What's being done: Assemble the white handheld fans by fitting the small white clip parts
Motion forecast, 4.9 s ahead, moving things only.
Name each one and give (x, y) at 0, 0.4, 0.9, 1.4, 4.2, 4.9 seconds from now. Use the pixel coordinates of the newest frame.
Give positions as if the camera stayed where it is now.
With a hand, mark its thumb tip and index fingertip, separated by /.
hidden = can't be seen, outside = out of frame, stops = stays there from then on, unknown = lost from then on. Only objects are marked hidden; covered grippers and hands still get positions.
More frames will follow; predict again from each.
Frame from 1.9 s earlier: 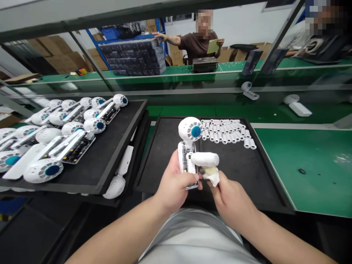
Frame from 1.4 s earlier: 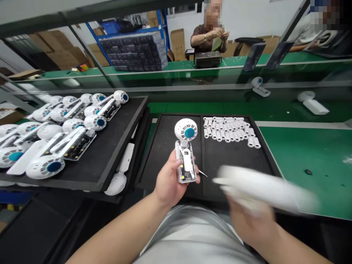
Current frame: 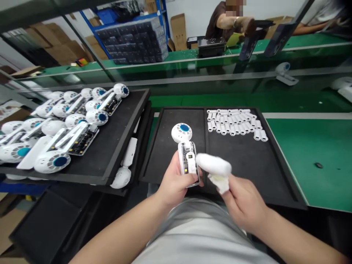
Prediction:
white-headed mallet with black handle: (221, 183) (234, 186) (237, 159) (239, 155) stops
white handheld fan: (185, 154) (190, 146) (189, 144) (199, 149) (313, 120) (291, 131)
small white clip: (191, 162) (196, 160) (196, 159) (209, 163) outside outside
left hand: (202, 176)/(193, 155) (207, 173)/(195, 147) (201, 170)/(189, 142) (215, 175)/(203, 146) (190, 137)/(185, 134) (188, 139)/(183, 135)
right hand: (222, 185)/(221, 193) (228, 191)/(223, 196) (236, 162)/(238, 164) (215, 168)/(215, 156) outside (342, 184)/outside

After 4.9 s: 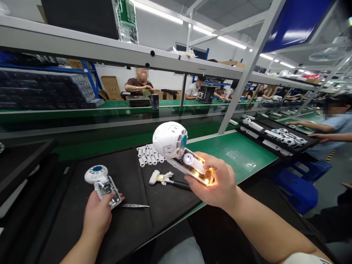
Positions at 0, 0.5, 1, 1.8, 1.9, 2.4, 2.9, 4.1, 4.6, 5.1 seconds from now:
white-headed mallet with black handle: (172, 182) (172, 182) (172, 182) (172, 182) (172, 182) (172, 182) (172, 182) (172, 182) (190, 191) (142, 241)
white handheld fan: (181, 153) (160, 147) (153, 142) (185, 133) stops
white handheld fan: (102, 185) (97, 182) (91, 187) (104, 180) (105, 182) (107, 201) (141, 261) (140, 218) (82, 226) (89, 224)
small white clip: (193, 161) (158, 149) (148, 144) hidden hidden hidden hidden hidden hidden hidden
small white clip: hidden hidden hidden (174, 152) (177, 155) (182, 169) outside (150, 226) (108, 216) (115, 225)
left hand: (117, 189)/(111, 186) (116, 189)/(112, 188) (112, 192)/(110, 189) (119, 190)/(114, 187) (118, 191)/(114, 186) (130, 210)/(125, 189) outside/(143, 223) (154, 239)/(142, 203) (117, 228)/(115, 209) (121, 244)/(120, 214)
right hand: (189, 174)/(198, 166) (160, 165)/(156, 152) (147, 158)/(147, 147) (172, 154)/(174, 151) (175, 160)/(178, 158) (184, 175)/(185, 176) (160, 263)/(160, 243) (153, 224)/(153, 204) (179, 206)/(174, 208) (162, 244)/(161, 256)

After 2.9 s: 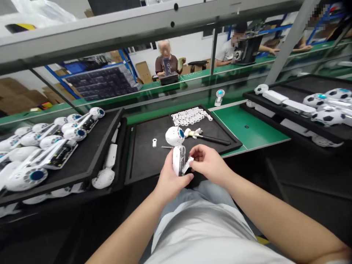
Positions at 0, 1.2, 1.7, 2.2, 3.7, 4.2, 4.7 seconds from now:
white-headed mallet with black handle: (205, 137) (205, 137) (215, 130) (180, 152) (186, 134) stops
white handheld fan: (177, 150) (175, 138) (146, 133) (149, 129) (164, 97) stops
white handheld fan: hidden hidden hidden hidden hidden (69, 146) (126, 126)
small white clip: (188, 164) (182, 152) (157, 142) (162, 143) hidden hidden hidden
left hand: (191, 175)/(178, 149) (186, 160)/(177, 142) (163, 146)/(160, 140) (166, 150)/(163, 139) (102, 137)/(87, 125) (68, 163)/(61, 156) (127, 141)/(126, 135)
right hand: (190, 164)/(189, 157) (185, 151)/(183, 142) (202, 140)/(199, 143) (190, 154)/(190, 164) unknown

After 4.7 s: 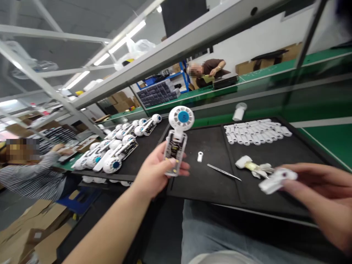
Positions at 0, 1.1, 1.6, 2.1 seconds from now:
white handheld fan: (178, 139) (225, 165) (208, 156) (211, 154)
small white clip: (278, 180) (229, 183) (211, 164) (213, 165)
left hand: (178, 159)/(176, 148) (232, 193)/(225, 166) (220, 177)/(215, 166) (222, 181)/(214, 167)
right hand: (266, 180)/(271, 170) (238, 180)/(242, 167) unknown

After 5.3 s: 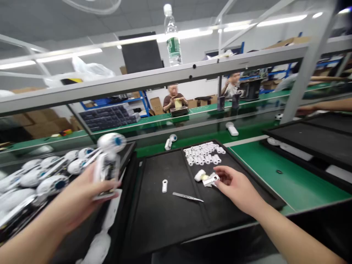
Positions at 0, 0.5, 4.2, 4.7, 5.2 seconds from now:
white handheld fan: (108, 164) (187, 160) (171, 137) stops
white handheld fan: hidden hidden (126, 138) (179, 160) (177, 159)
small white clip: (211, 180) (187, 174) hidden hidden hidden
left hand: (130, 180)/(127, 158) (193, 190)/(190, 156) (128, 149)/(132, 145) (186, 188)/(180, 157) (181, 185)/(176, 156)
right hand: (216, 179)/(212, 172) (186, 172)/(191, 168) unknown

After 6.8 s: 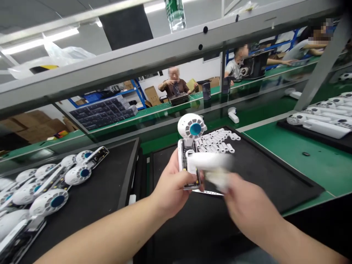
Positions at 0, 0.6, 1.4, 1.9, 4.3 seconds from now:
white-headed mallet with black handle: (219, 180) (219, 196) (246, 176) (245, 177) (217, 207)
white handheld fan: (189, 150) (182, 159) (189, 167) (199, 185) (191, 164)
small white clip: (191, 161) (183, 166) (188, 181) (198, 206) (192, 177)
left hand: (198, 181)/(193, 155) (185, 161)/(187, 163) (188, 161)/(204, 169) (198, 188)/(218, 186) (186, 160)/(193, 170)
right hand: (227, 188)/(228, 199) (226, 194)/(230, 206) (249, 180)/(250, 181) (249, 180)/(252, 183) (225, 211)/(229, 224)

